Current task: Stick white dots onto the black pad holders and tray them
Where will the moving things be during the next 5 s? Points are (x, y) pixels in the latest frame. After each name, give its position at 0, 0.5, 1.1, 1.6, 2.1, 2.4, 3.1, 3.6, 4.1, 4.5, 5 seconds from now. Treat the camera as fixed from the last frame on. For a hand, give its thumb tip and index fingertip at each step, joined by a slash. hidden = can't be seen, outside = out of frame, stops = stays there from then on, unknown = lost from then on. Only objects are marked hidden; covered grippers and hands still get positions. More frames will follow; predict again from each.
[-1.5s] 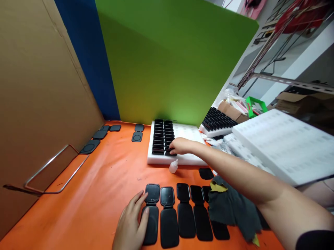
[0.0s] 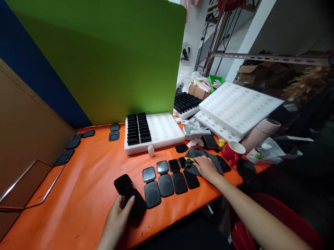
black folding pad holder: (130, 197) (134, 191) stops
black folding pad holder: (189, 174) (189, 174) (189, 174) (189, 174) (189, 174) (189, 174) (189, 174) (189, 174) (189, 174) (193, 174) (182, 190)
gray and yellow cloth: (204, 160) (199, 176) (179, 184) (159, 201) (143, 213) (136, 188) (142, 189) (161, 177) (201, 153) (205, 156) (205, 156)
left hand: (133, 195)/(132, 189) (135, 199)/(132, 188) (130, 198)/(130, 188) (117, 199)/(118, 189) (96, 204)/(101, 194) (102, 202)/(103, 193) (113, 198)/(110, 189) (115, 196)/(112, 187) (118, 195)/(115, 187) (156, 206)/(157, 194) (182, 197)/(182, 187)
right hand: (195, 162)/(194, 161) (188, 190)/(182, 177) (177, 197)/(169, 192) (154, 213)/(146, 211) (135, 234)/(126, 228) (126, 208)/(125, 189) (148, 188)/(143, 181) (169, 172)/(164, 168) (206, 152)/(204, 144) (181, 163)/(181, 156) (177, 169)/(178, 171)

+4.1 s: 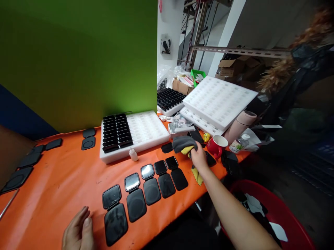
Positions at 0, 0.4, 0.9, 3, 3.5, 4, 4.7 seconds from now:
black folding pad holder: (115, 214) (115, 214) (115, 214) (115, 214) (115, 214) (89, 221) (107, 180)
black folding pad holder: (176, 173) (177, 177) (166, 197) (129, 114) stops
left hand: (90, 219)/(88, 208) (138, 220)/(140, 206) (167, 204)/(168, 192) unknown
right hand: (191, 150)/(188, 141) (166, 165)/(166, 158) (159, 175)/(161, 177) (127, 114)/(127, 113) (109, 147)/(112, 148) (90, 214)/(97, 206) (118, 175)/(114, 176)

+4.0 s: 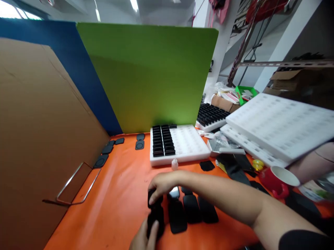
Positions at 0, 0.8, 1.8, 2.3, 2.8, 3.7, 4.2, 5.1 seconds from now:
black folding pad holder: (156, 212) (165, 183) (174, 127) stops
black folding pad holder: (176, 210) (176, 210) (176, 210) (175, 206) (169, 204) (175, 126) (175, 127) (175, 129)
black folding pad holder: (191, 206) (191, 206) (191, 206) (191, 206) (191, 206) (191, 206) (191, 206) (189, 199)
left hand: (157, 218)/(157, 212) (168, 191)/(164, 184) (175, 213)/(165, 191) (177, 215)/(172, 202) (170, 201)/(174, 199) (171, 137)/(172, 131) (171, 131)/(174, 125) (191, 214)/(184, 196)
right hand: (151, 205)/(153, 200) (175, 180)/(170, 179) (179, 136)/(178, 137) (173, 199)/(175, 192) (174, 218)/(168, 197) (178, 126)/(178, 125) unknown

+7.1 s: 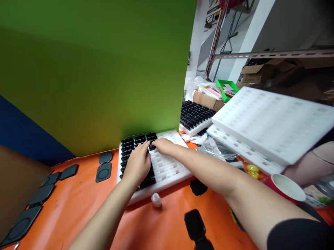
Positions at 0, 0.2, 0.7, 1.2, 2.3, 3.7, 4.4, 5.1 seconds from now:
black folding pad holder: (197, 230) (197, 230) (200, 242) outside (155, 149) (156, 151) stops
black folding pad holder: (30, 212) (30, 212) (30, 212) (30, 212) (30, 212) (31, 216) (80, 221) (80, 221)
black folding pad holder: (62, 174) (62, 174) (62, 174) (62, 174) (62, 174) (62, 174) (61, 175) (75, 198)
left hand: (149, 154)/(151, 142) (187, 239)/(179, 205) outside outside (149, 156)/(156, 144) (78, 194)/(63, 190) (80, 178)/(79, 169) (74, 203)/(85, 186)
right hand: (156, 151)/(153, 146) (168, 168)/(168, 163) outside/(200, 237) outside (152, 152)/(152, 149) (159, 153)/(158, 148) stops

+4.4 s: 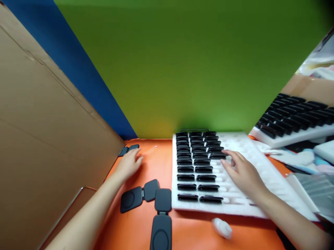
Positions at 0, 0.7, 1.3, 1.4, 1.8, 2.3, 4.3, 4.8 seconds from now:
black folding pad holder: (129, 150) (136, 173) (140, 175) stops
large brown cardboard sheet: (44, 139) (44, 139) (44, 139) (44, 139) (44, 139) (63, 121) (31, 144) (5, 157)
left hand: (141, 159)/(140, 150) (137, 180)/(145, 168) (100, 229)/(108, 209) outside/(80, 236) (126, 193)/(132, 181) (147, 148)/(147, 143) unknown
right hand: (224, 161)/(222, 152) (225, 161)/(222, 153) (228, 161)/(225, 152) (228, 161)/(225, 152) (228, 161)/(224, 152) (226, 159)/(223, 153) (108, 157)/(113, 153) (107, 228)/(111, 211)

